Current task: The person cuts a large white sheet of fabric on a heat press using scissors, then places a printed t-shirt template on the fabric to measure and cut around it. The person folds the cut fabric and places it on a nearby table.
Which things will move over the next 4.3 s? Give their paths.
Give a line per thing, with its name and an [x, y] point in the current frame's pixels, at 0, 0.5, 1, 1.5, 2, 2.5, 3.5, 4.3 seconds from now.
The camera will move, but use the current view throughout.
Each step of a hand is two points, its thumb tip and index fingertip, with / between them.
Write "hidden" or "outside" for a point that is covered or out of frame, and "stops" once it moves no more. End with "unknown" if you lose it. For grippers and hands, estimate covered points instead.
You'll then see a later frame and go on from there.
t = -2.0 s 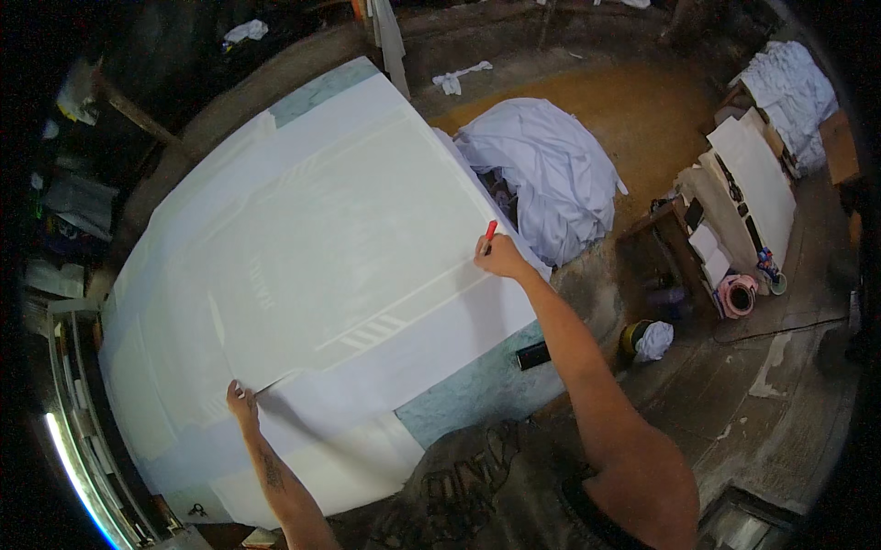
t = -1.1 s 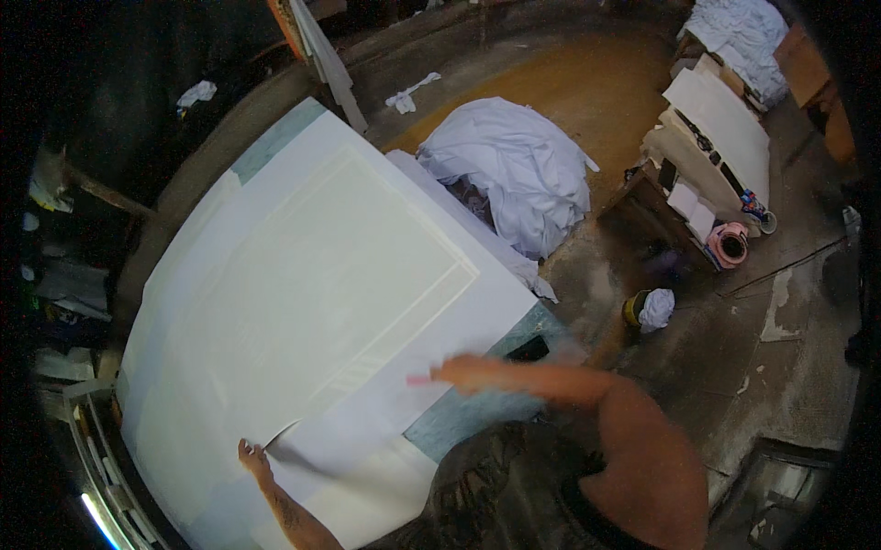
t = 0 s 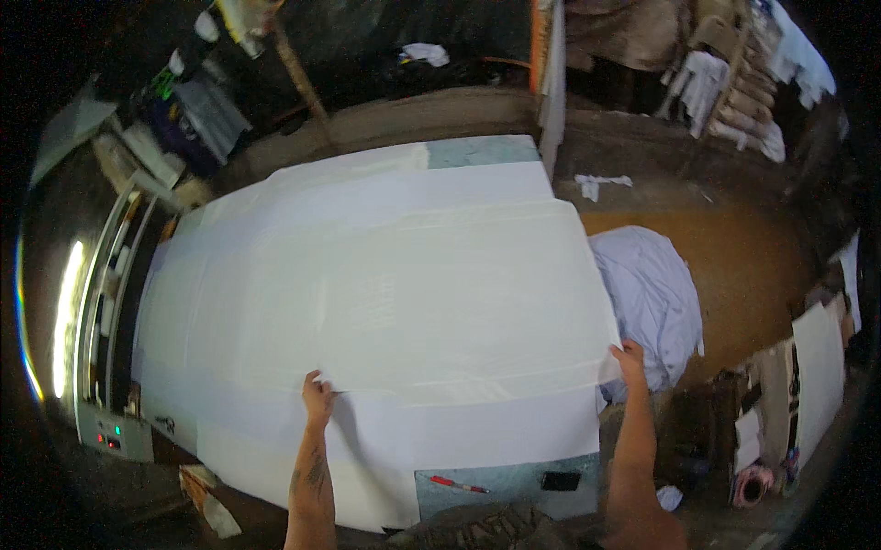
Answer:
stack of printed transfer sheets: [461, 302] [474, 309] [476, 309] [438, 319] [483, 262] stops
left hand: [328, 385]/[320, 372] [367, 384]/[351, 373] [377, 386]/[351, 373] [373, 388]/[349, 376] [287, 499]/[283, 493] [314, 546]/[316, 543] [187, 449]/[188, 448] [122, 337]/[110, 334]
right hand: [612, 347]/[614, 346] [645, 349]/[649, 346] [659, 346]/[663, 342] [555, 378]/[557, 364] [441, 435]/[443, 422] [283, 433]/[283, 421] [231, 391]/[232, 383] [192, 439]/[193, 430]

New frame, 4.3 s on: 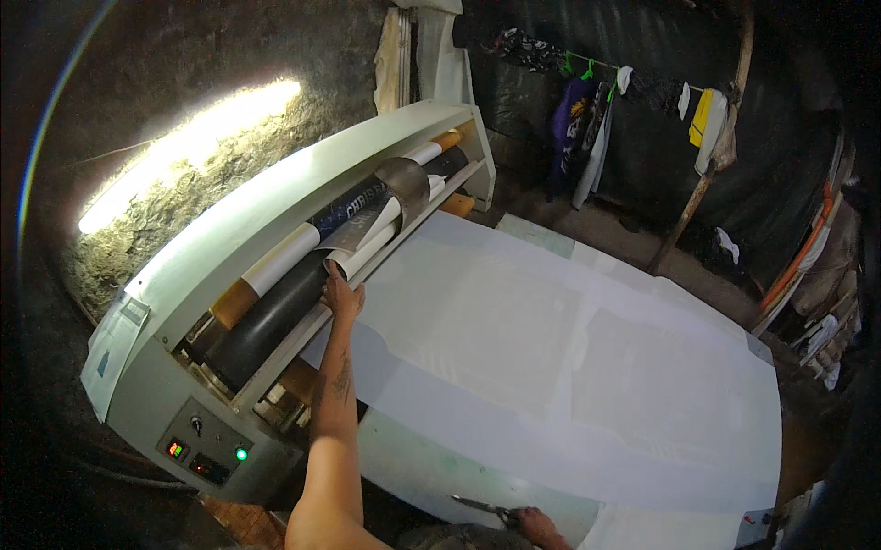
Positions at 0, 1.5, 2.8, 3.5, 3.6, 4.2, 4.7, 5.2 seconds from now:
curled white paper sheet: [379, 227] [692, 391] hidden hidden hidden hidden hidden hidden
black-handled scissors: [498, 513] [631, 409] stops
left hand: [355, 285]/[328, 260] [680, 476]/[681, 485] unknown
right hand: [513, 526]/[511, 514] outside unknown

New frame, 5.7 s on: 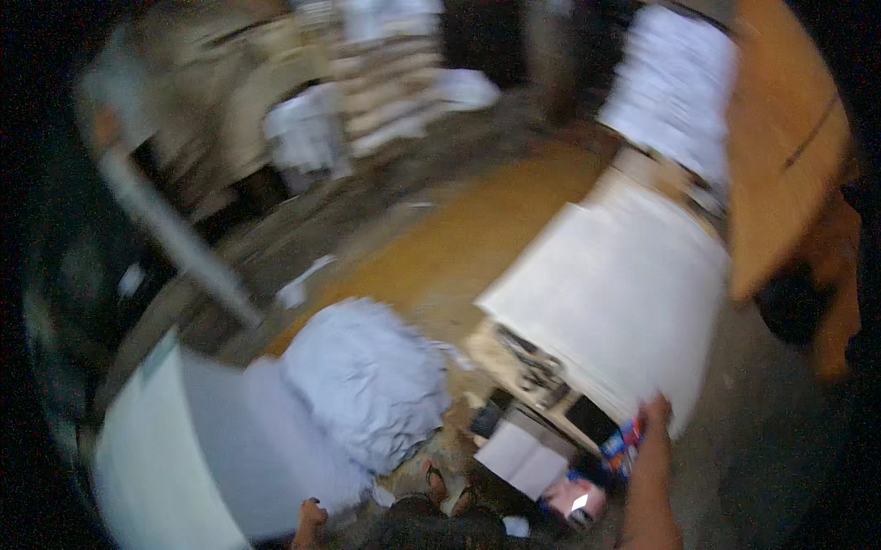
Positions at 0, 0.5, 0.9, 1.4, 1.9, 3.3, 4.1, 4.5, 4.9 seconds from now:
left hand: [325, 509]/[318, 501] outside outside [193, 534]/[191, 528] [205, 536]/[200, 528] [168, 495]/[159, 496] [185, 546]/[173, 537] outside outside
right hand: [639, 399]/[659, 387] [377, 467]/[376, 454] [271, 527]/[272, 521] [248, 475]/[258, 483] [287, 503]/[289, 494] [214, 466]/[212, 452] [193, 494]/[187, 480] [155, 518]/[149, 507] [141, 510]/[137, 499]

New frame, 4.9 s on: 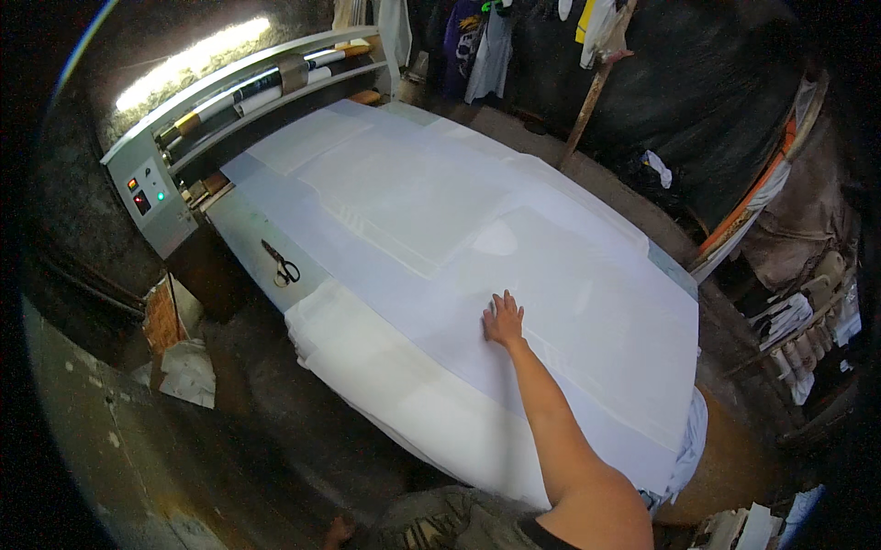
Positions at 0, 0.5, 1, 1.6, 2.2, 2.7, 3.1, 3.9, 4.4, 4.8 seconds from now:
black-handled scissors: [281, 264] [281, 264] [281, 264] [281, 264] [281, 264] [277, 259] [269, 251] stops
left hand: [359, 521]/[344, 511] [289, 449]/[287, 451] [254, 393]/[254, 394] [234, 321]/[236, 324] [241, 243]/[239, 242] [271, 217]/[275, 205] [262, 224]/[267, 213] stops
right hand: [487, 314]/[497, 300] [432, 279]/[440, 268] [425, 278]/[437, 266] [445, 282]/[464, 280] [420, 283]/[441, 284] [304, 272]/[318, 264] [281, 275]/[288, 267] stops

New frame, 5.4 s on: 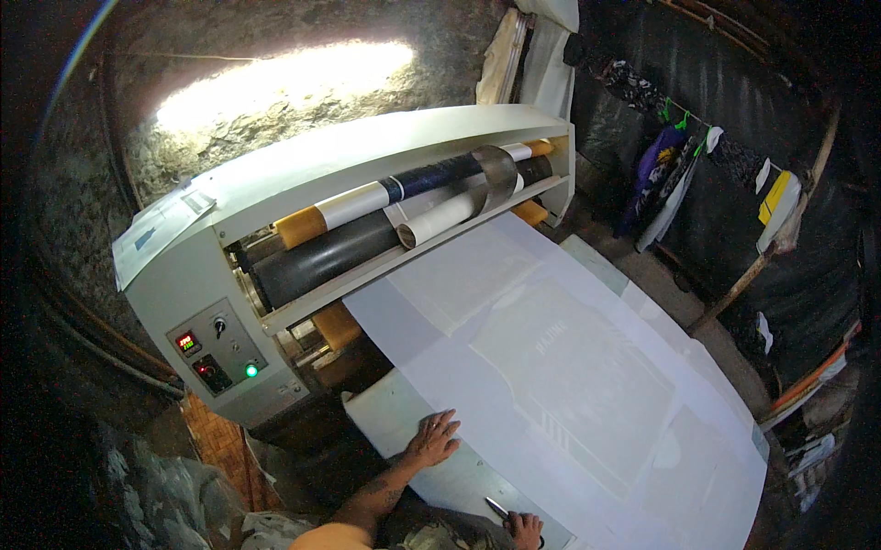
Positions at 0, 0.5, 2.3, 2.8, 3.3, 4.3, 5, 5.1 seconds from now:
curled white paper sheet: [452, 212] [452, 212] hidden [755, 461] [777, 522] hidden hidden hidden
black-handled scissors: [508, 518] [509, 518] [530, 522] hidden hidden hidden hidden hidden
right hand: [504, 525]/[512, 512] [505, 524]/[513, 513] [511, 537]/[518, 524] outside unknown

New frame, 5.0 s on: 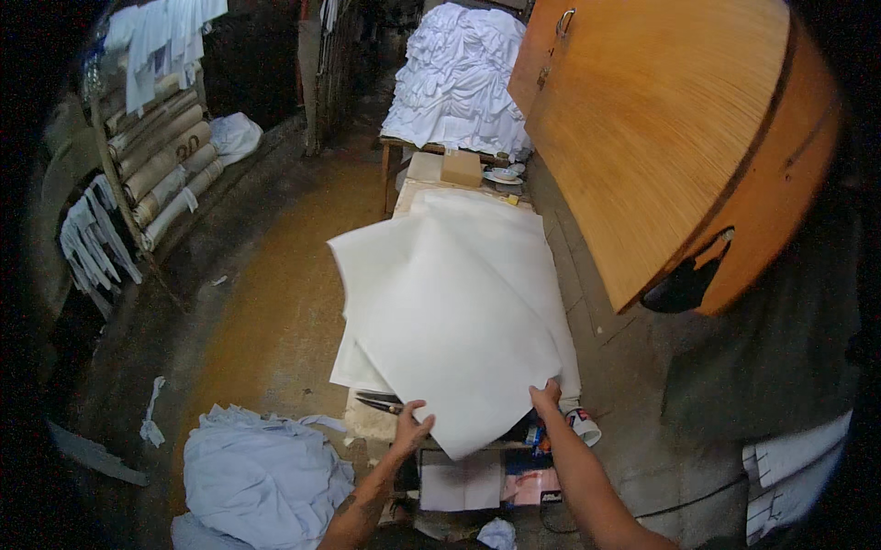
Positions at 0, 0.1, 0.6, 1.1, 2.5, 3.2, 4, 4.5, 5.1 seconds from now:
curled white paper sheet: [447, 330] [467, 326] [488, 306] [483, 296] [460, 328] stops
left hand: [433, 418]/[424, 409] [450, 414]/[441, 398] [425, 369]/[419, 354] [427, 367]/[426, 348] unknown
right hand: [532, 387]/[542, 381] [543, 388]/[553, 381] [544, 389]/[557, 379] [523, 395]/[534, 383] outside outside unknown

